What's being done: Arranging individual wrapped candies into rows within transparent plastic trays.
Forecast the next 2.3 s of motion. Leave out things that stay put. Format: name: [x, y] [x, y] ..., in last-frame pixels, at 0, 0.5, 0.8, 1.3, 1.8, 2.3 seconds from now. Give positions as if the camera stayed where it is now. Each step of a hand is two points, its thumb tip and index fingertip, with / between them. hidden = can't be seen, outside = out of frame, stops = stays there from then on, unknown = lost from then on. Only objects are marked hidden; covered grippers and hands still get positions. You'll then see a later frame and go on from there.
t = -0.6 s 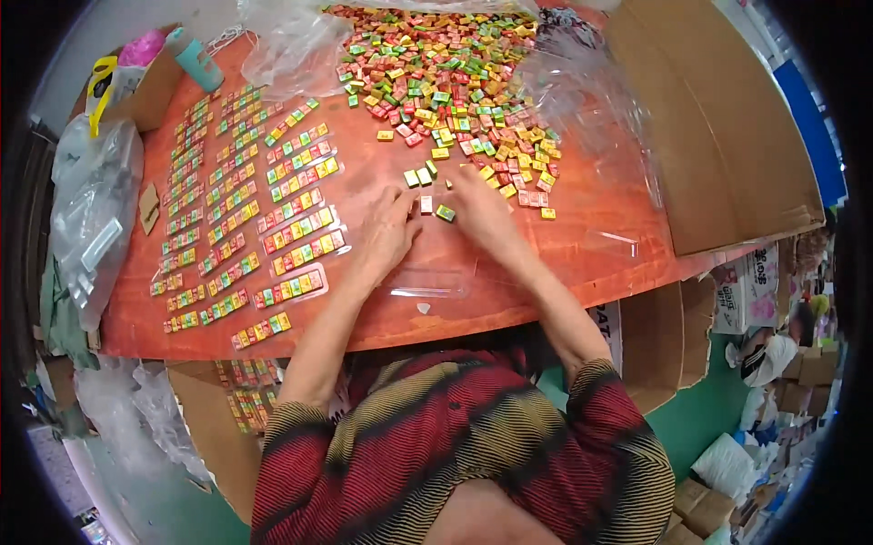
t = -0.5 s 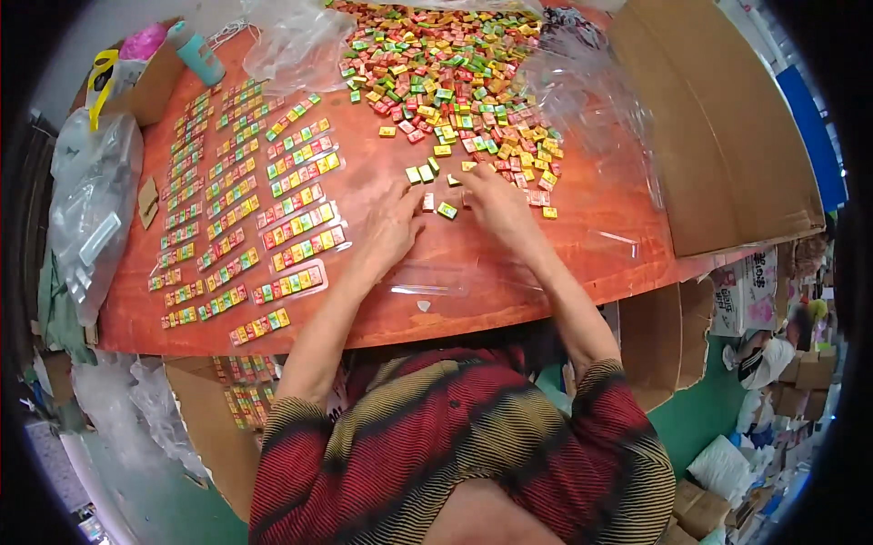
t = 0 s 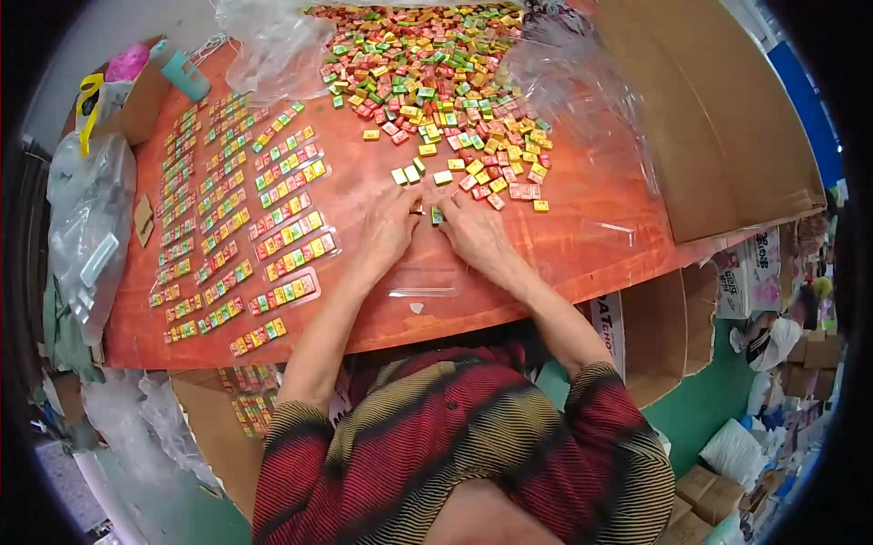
green wrapped candy: [436, 215] [401, 207] [404, 210] [403, 212] [402, 215] hidden
pink wrapped candy: [416, 207] [393, 215] hidden hidden hidden hidden
left hand: [415, 220]/[422, 195] [398, 234]/[399, 196] [402, 225]/[404, 196] [380, 231]/[385, 205] [406, 230]/[403, 198] [437, 223]/[434, 198]
right hand: [449, 221]/[452, 213] [410, 220]/[411, 200] [417, 216]/[416, 198] [394, 224]/[390, 206] [420, 221]/[408, 199] [471, 209]/[464, 197]

